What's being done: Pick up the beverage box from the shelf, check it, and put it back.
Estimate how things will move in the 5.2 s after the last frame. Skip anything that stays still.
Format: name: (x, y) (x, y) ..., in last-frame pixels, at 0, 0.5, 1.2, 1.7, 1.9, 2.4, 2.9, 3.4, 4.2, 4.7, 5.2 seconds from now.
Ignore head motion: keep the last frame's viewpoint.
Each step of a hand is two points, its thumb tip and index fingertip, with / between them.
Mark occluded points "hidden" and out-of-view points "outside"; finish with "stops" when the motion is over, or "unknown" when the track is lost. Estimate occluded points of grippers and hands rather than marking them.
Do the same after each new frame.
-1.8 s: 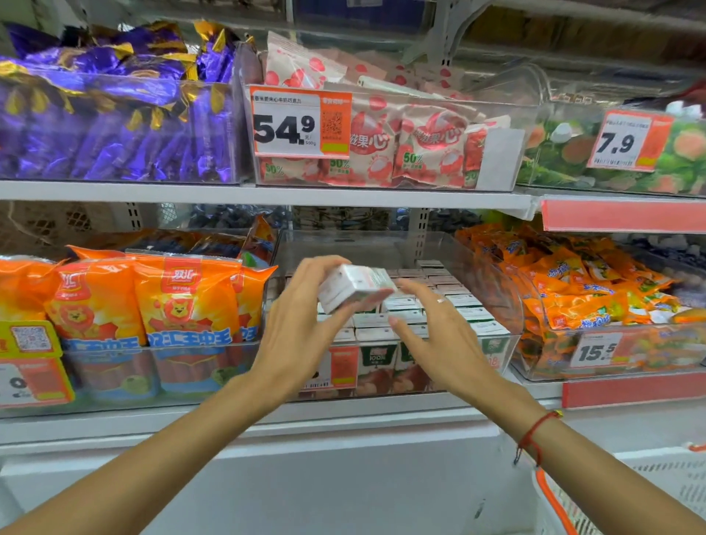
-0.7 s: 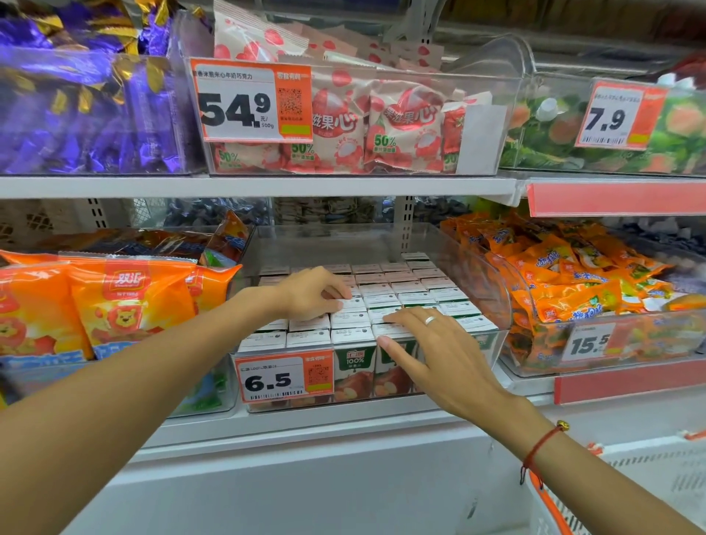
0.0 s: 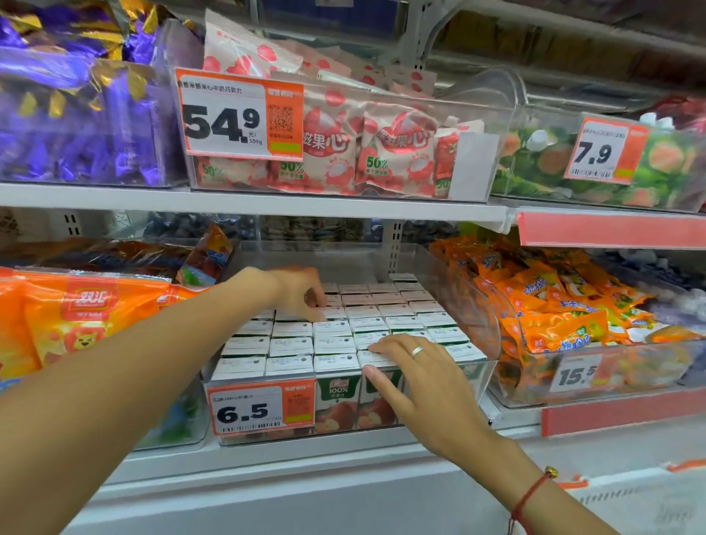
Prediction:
green and white apple juice box: (330, 313) (329, 288) (295, 438) (318, 436) (317, 438) (296, 432) (288, 421) (302, 422) (296, 409) (307, 418) (279, 389)
left hand: (327, 316)/(321, 309) (329, 275)/(321, 261) (280, 382)/(298, 387) (310, 412)/(313, 394) (310, 413)/(307, 401) (303, 400)/(304, 391) (273, 394)/(292, 373) (300, 404)/(293, 392) (307, 394)/(304, 376) (316, 449)/(307, 367) (283, 387)/(267, 327)
right hand: (367, 366)/(367, 352) (366, 365)/(368, 351) (308, 427)/(296, 421) (335, 398)/(313, 410) (336, 401)/(314, 405) (277, 492)/(312, 414) (289, 468)/(287, 429) (290, 472)/(323, 409) (279, 473)/(306, 375) (320, 423)/(323, 426) (311, 446)/(296, 383)

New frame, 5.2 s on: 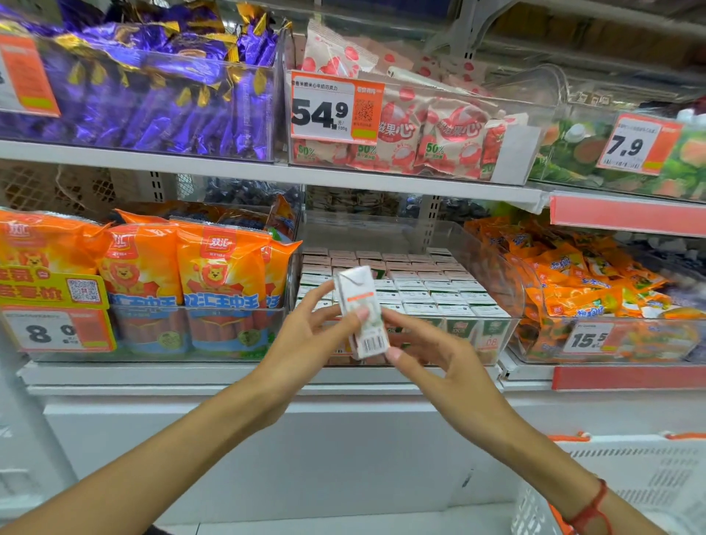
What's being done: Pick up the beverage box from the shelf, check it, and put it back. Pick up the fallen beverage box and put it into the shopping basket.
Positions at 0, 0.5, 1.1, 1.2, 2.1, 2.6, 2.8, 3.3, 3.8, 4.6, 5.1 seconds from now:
green and white apple juice box: (361, 312) (378, 336) (373, 311) (378, 312) (386, 327) (383, 250) (376, 251) (377, 269) (375, 276) (375, 276) hidden
green and white peach juice box: hidden hidden hidden hidden hidden hidden hidden hidden hidden (369, 267) (387, 330)
left hand: (367, 309)/(347, 272) (365, 304)/(375, 342) (366, 304)/(354, 275) (366, 305)/(362, 289) (383, 335)/(386, 275) (380, 248)/(372, 226) (377, 248)/(364, 231) (382, 269)/(387, 249) (376, 266)/(379, 266) (373, 268)/(365, 258) (356, 249)/(373, 249)
right hand: (383, 350)/(374, 308) (388, 313)/(379, 320) (375, 337)/(385, 311) (372, 344)/(395, 302) (399, 336)/(400, 288) (417, 291)/(417, 263) (418, 293)/(415, 281) (420, 293)/(412, 288) (420, 298)/(411, 292) (417, 305)/(408, 296) (415, 263)/(404, 247)

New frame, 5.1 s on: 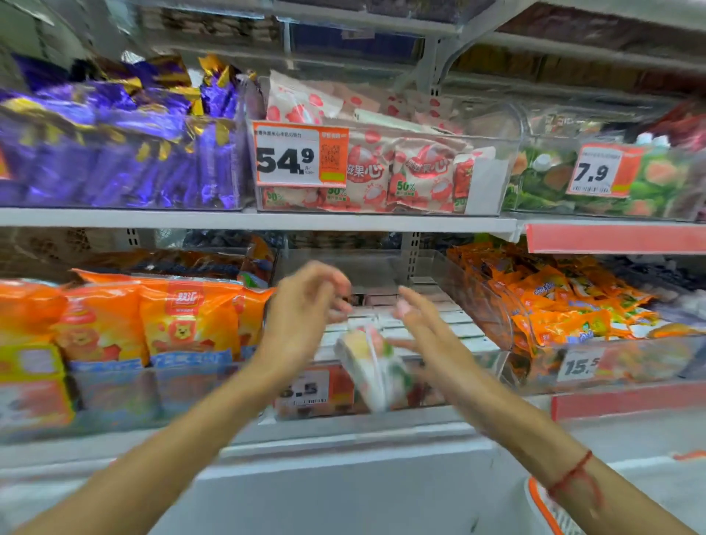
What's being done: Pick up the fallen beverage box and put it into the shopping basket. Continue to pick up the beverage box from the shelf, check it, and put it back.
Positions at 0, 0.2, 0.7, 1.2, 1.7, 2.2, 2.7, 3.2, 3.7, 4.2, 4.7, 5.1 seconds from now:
green and white peach juice box: (374, 368) outside outside outside outside outside (359, 494) (609, 481) outside outside hidden hidden
left hand: (333, 290)/(350, 290) (355, 343)/(365, 337) (337, 357)/(338, 351) outside outside outside (374, 479)/(344, 463) (551, 492)/(553, 470) outside outside (455, 444)/(468, 441) (335, 333)/(337, 315)
right hand: (392, 305)/(382, 286) (362, 346)/(352, 330) (410, 371)/(392, 351) outside outside outside (351, 462)/(348, 461) (583, 474)/(583, 477) outside outside (541, 453)/(523, 448) (381, 321)/(371, 314)

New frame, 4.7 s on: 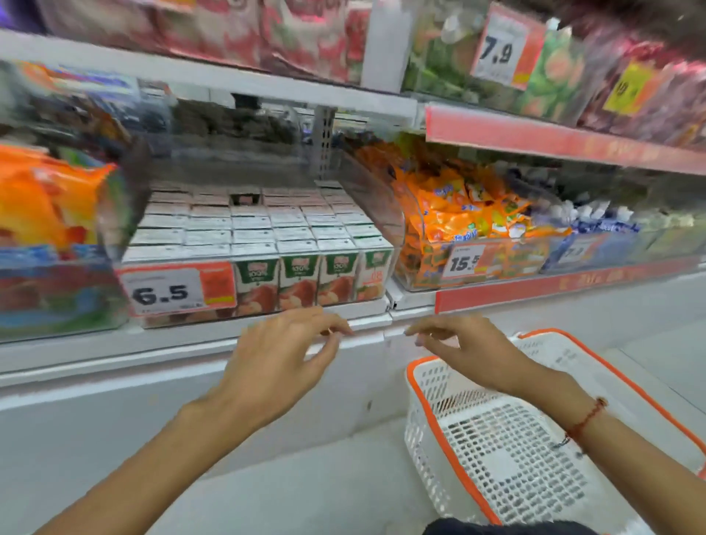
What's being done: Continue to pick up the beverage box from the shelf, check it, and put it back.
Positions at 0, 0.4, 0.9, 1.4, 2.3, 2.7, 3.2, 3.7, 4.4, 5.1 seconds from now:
green and white apple juice box: (245, 196) (245, 196) (251, 192) (254, 171) (215, 303) (203, 299) (190, 266) (170, 269) (186, 263) (190, 278)
left hand: (338, 336)/(351, 332) (209, 230)/(214, 212) (215, 232)/(227, 232) (216, 231)/(227, 224) (205, 287)/(218, 293) (193, 283)/(202, 288) (179, 253)/(182, 238) (166, 239)/(175, 250) (174, 244)/(185, 241) (193, 267)/(192, 246)
right hand: (420, 339)/(406, 337) (269, 219)/(260, 213) (246, 204)/(244, 185) (252, 178)/(264, 152) (235, 257)/(221, 262) (221, 267)/(213, 258) (199, 293)/(214, 248) (182, 300)/(193, 258) (183, 289)/(215, 268) (182, 344)/(221, 287)

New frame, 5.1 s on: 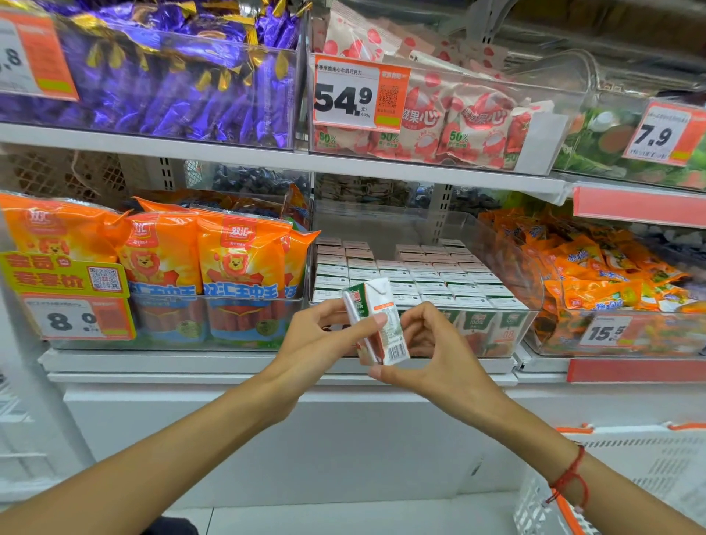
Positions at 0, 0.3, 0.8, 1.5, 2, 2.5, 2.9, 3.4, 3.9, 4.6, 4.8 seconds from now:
green and white apple juice box: (376, 322) (389, 322) (383, 316) (384, 314) (395, 308) (406, 300) (398, 232) (388, 251) hidden hidden hidden
left hand: (384, 315)/(376, 297) (395, 351)/(387, 290) (387, 325)/(372, 275) (373, 293)/(385, 298) (385, 298)/(383, 271) (401, 295)/(402, 267) (398, 232)/(386, 212) (395, 253)/(386, 237) (389, 256)/(392, 251) (371, 311)/(379, 288) (369, 311)/(378, 289)
right hand: (367, 375)/(394, 332) (414, 306)/(392, 296) (410, 313)/(392, 293) (406, 311)/(383, 296) (398, 319)/(386, 303) (395, 333)/(405, 263) (440, 294)/(430, 285) (443, 294)/(430, 286) (444, 296)/(432, 287) (423, 303)/(457, 299) (430, 307)/(436, 304)

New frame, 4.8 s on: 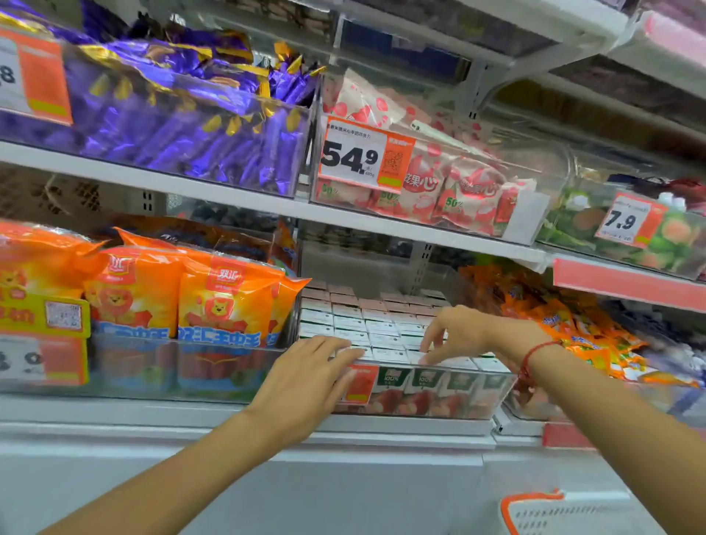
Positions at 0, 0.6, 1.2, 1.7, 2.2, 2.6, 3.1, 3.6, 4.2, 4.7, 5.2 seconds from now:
green and white apple juice box: (419, 390) (420, 388) (442, 332) (396, 411) (386, 424) (383, 399) (386, 400) (374, 404) (375, 415) (376, 384) (381, 397)
left hand: (355, 366)/(365, 341) (353, 368)/(360, 344) (373, 358)/(375, 320) (400, 403)/(404, 388) (384, 402)/(383, 394) (373, 380)/(380, 379) (376, 382)/(382, 382) (379, 387)/(376, 384) (390, 423)/(386, 392) (369, 370)/(365, 366) (372, 392)/(376, 374)
right hand: (416, 364)/(421, 360) (417, 362)/(414, 350) (442, 322)/(440, 306) (402, 361)/(388, 357) (402, 378)/(384, 364) (394, 408)/(383, 370) (393, 416)/(384, 374) (364, 442)/(378, 370) (407, 385)/(387, 398) (375, 409)/(379, 380) (390, 392)/(390, 386)

